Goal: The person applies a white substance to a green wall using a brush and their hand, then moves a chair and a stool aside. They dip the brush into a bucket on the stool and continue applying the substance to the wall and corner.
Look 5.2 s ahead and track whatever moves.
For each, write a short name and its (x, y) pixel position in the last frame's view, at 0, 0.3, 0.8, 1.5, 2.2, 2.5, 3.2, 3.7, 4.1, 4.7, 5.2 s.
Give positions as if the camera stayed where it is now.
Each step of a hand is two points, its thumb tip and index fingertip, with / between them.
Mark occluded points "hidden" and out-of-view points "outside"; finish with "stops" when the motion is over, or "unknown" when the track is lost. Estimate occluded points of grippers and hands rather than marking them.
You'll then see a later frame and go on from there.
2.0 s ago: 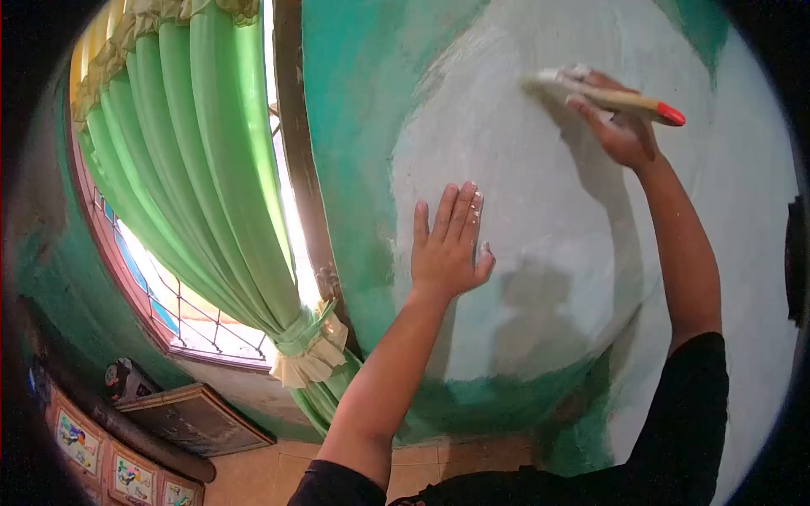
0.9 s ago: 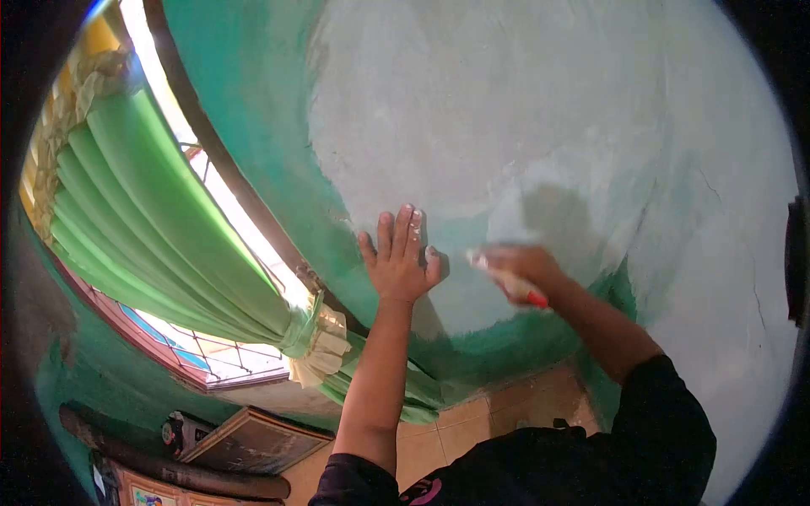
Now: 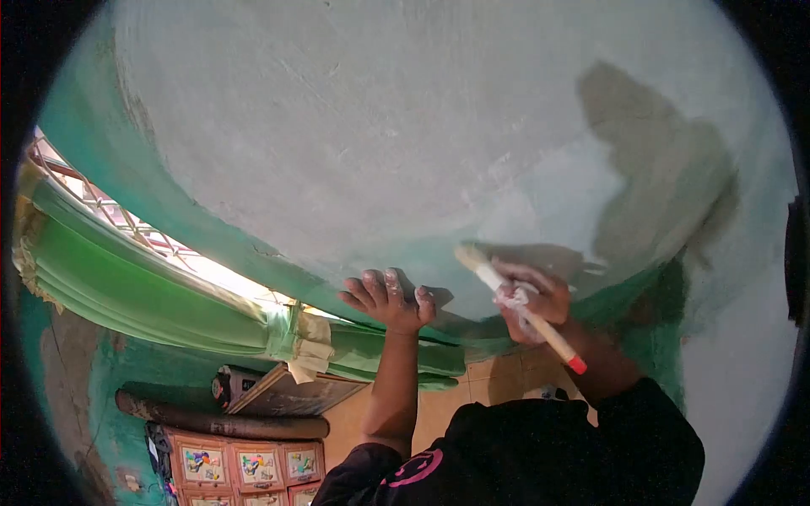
wide paintbrush with red-tipped handle: (516, 304) (502, 326) (500, 326) (488, 335) (500, 337) (513, 305) (513, 321) (522, 306) (516, 334) (500, 338) (508, 312)
left hand: (419, 289)/(389, 267) (423, 294)/(395, 269) (425, 313)/(419, 283) (431, 323)/(427, 292) (443, 331)/(424, 286) (463, 328)/(437, 283) (469, 331)/(443, 285) (469, 327)/(434, 282) unknown
right hand: (495, 300)/(498, 290) (489, 325)/(484, 312) (483, 323)/(505, 303) (472, 324)/(491, 312) (484, 327)/(493, 324) (495, 301)/(505, 290) (500, 319)/(510, 310) (507, 300)/(514, 293) (503, 323)/(507, 319) (491, 334)/(496, 328) (492, 306)/(501, 297)

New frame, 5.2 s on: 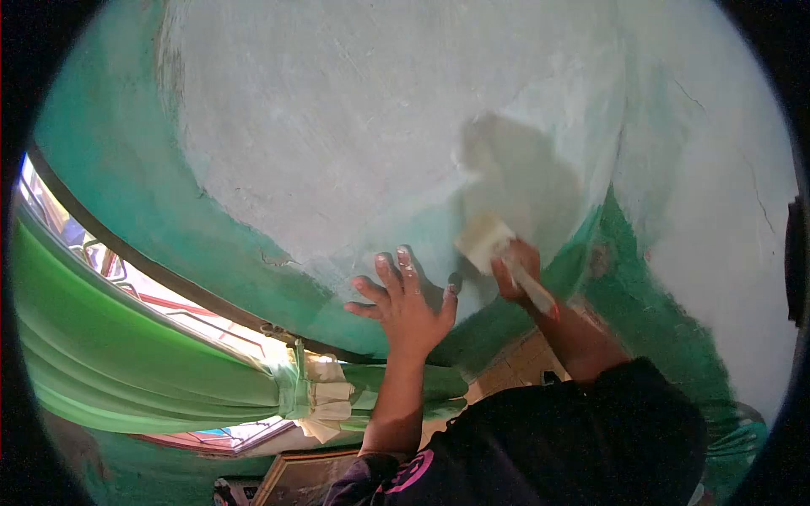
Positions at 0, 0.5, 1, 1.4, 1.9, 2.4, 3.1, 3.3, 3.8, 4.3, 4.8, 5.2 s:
wide paintbrush with red-tipped handle: (508, 259) (533, 228) (562, 230) (568, 251) (571, 196) (580, 184) (546, 172) (522, 216) (502, 167) (545, 69) (529, 131) (526, 173)
left hand: (450, 291)/(398, 253) (459, 288)/(398, 251) (487, 275)/(435, 234) (502, 262)/(456, 219) (520, 236)/(486, 194) (525, 238)/(494, 196) (506, 240)/(480, 201) (488, 246)/(464, 212) (483, 255)/(460, 219) (525, 180)/(481, 148) (506, 222)/(469, 189) (506, 225)/(470, 194)
right hand: (492, 260)/(495, 251) (518, 224)/(519, 217) (546, 220)/(546, 216) (558, 247)/(562, 239) (563, 194)/(565, 192) (569, 183)/(571, 180) (541, 171)/(540, 168) (518, 212)/(515, 209) (496, 163)/(493, 162) (533, 61)/(527, 68) (511, 123)/(508, 132) (515, 173)/(514, 176)

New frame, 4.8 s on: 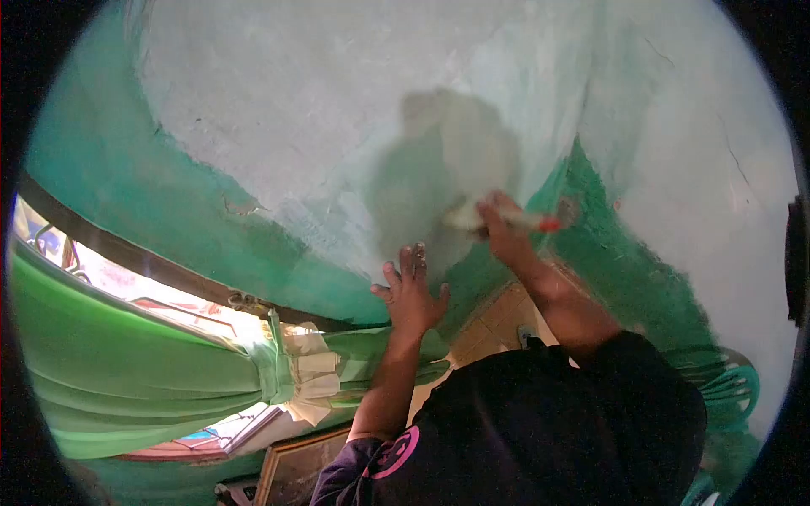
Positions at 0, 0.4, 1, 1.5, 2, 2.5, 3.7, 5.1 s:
wide paintbrush with red-tipped handle: (500, 219) (489, 245) (517, 220) (673, 163) (717, 190) (708, 198) (652, 182) (758, 273)
left hand: (444, 289)/(418, 249) (445, 289)/(419, 251) (476, 263)/(446, 229) (512, 223)/(478, 184) (532, 223)/(498, 172) (601, 157)/(584, 99) (608, 155)/(592, 108) (698, 194)/(695, 134)
right hand: (482, 205)/(479, 209) (476, 242)/(477, 242) (506, 216)/(505, 214) (666, 157)/(671, 153) (713, 183)/(713, 177) (701, 185)/(704, 185) (640, 167)/(648, 167) (758, 260)/(758, 264)

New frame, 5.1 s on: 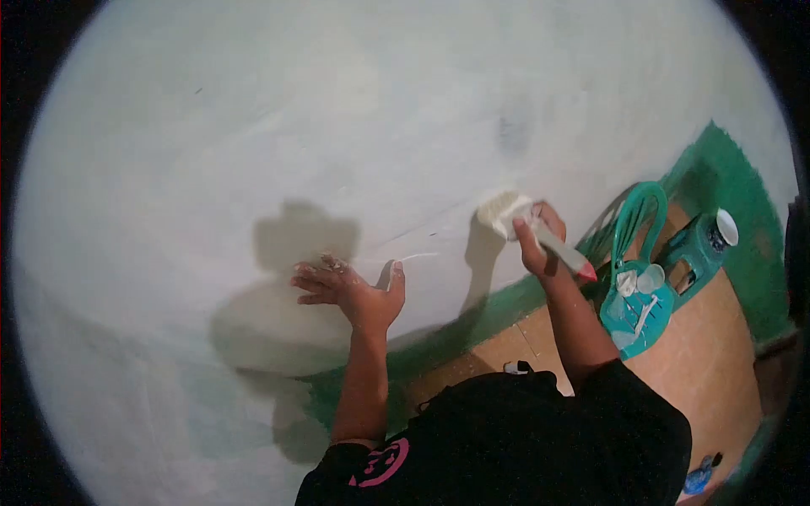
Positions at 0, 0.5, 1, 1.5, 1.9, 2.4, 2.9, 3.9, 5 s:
wide paintbrush with red-tipped handle: (532, 230) (551, 247) (560, 230) (564, 204) (544, 191) (511, 245) (481, 272) (477, 93) (432, 229)
left hand: (393, 264)/(320, 253) (419, 232)/(364, 210) (420, 218)/(370, 196) (448, 218)/(417, 188) (453, 217)/(420, 185) (449, 266)/(419, 230) (408, 274)/(362, 229) (324, 245)/(309, 212) (336, 245)/(295, 211)
right hand: (517, 222)/(524, 221) (540, 241)/(539, 237) (555, 223)/(555, 218) (555, 203)/(556, 196) (530, 192)/(538, 175) (494, 241)/(493, 232) (469, 265)/(472, 255) (452, 81)/(445, 56) (422, 227)/(404, 225)

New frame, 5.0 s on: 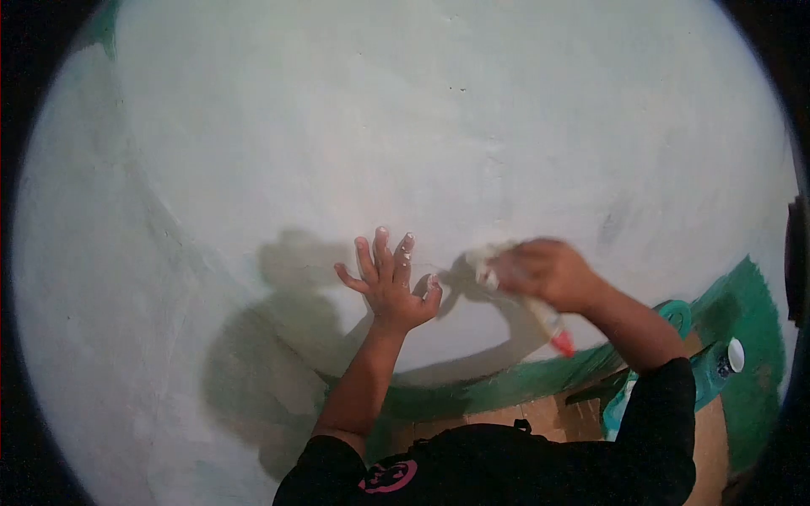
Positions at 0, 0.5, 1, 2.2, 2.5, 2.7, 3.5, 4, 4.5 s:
wide paintbrush with red-tipped handle: (521, 290) (496, 307) (504, 275) (542, 243) (516, 295) (606, 209) (528, 319) (591, 289) (655, 273)
left hand: (427, 277)/(408, 234) (423, 273)/(412, 235) (421, 272)/(414, 236) (420, 268)/(415, 231) (421, 269)/(417, 232) (422, 268)/(417, 230) (441, 270)/(421, 230) (480, 256)/(452, 214) (503, 259)/(494, 220)
right hand: (514, 286)/(501, 280) (493, 306)/(477, 298) (504, 278)/(491, 266) (529, 243)/(523, 224) (510, 293)/(500, 282) (577, 195)/(586, 181) (520, 312)/(516, 295) (579, 276)/(586, 260) (643, 255)/(651, 247)

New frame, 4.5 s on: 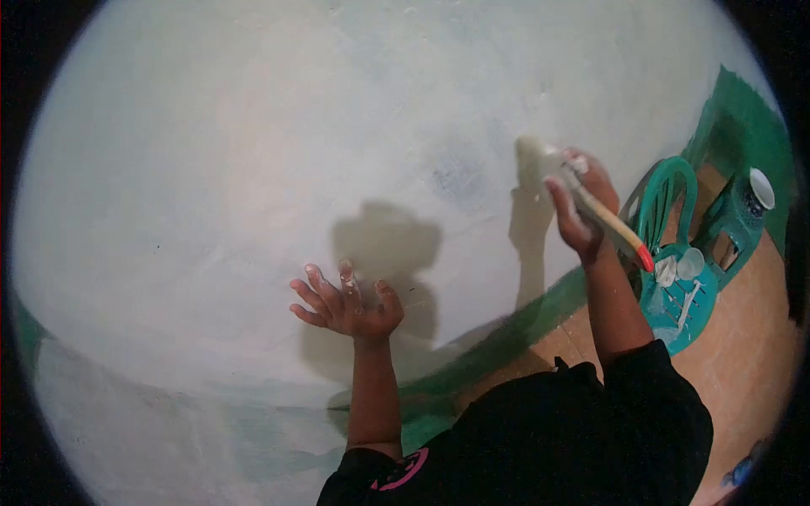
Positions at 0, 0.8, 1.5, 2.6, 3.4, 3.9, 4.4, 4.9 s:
wide paintbrush with red-tipped handle: (581, 195) (551, 187) (472, 249) (700, 142) (498, 260) (502, 167) (456, 179) (426, 254)
left hand: (377, 281)/(341, 258) (370, 293)/(343, 258) (367, 295)/(331, 264) (373, 312)/(329, 274) (370, 301)/(327, 265) (371, 285)/(330, 263) (378, 290)/(336, 266) (384, 291)/(333, 269)
right hand: (552, 180)/(559, 162) (530, 168)/(536, 153) (460, 230)/(461, 208) (667, 106)/(676, 93) (477, 234)/(476, 213) (475, 154)/(475, 138) (418, 181)/(409, 161) (426, 261)/(400, 256)

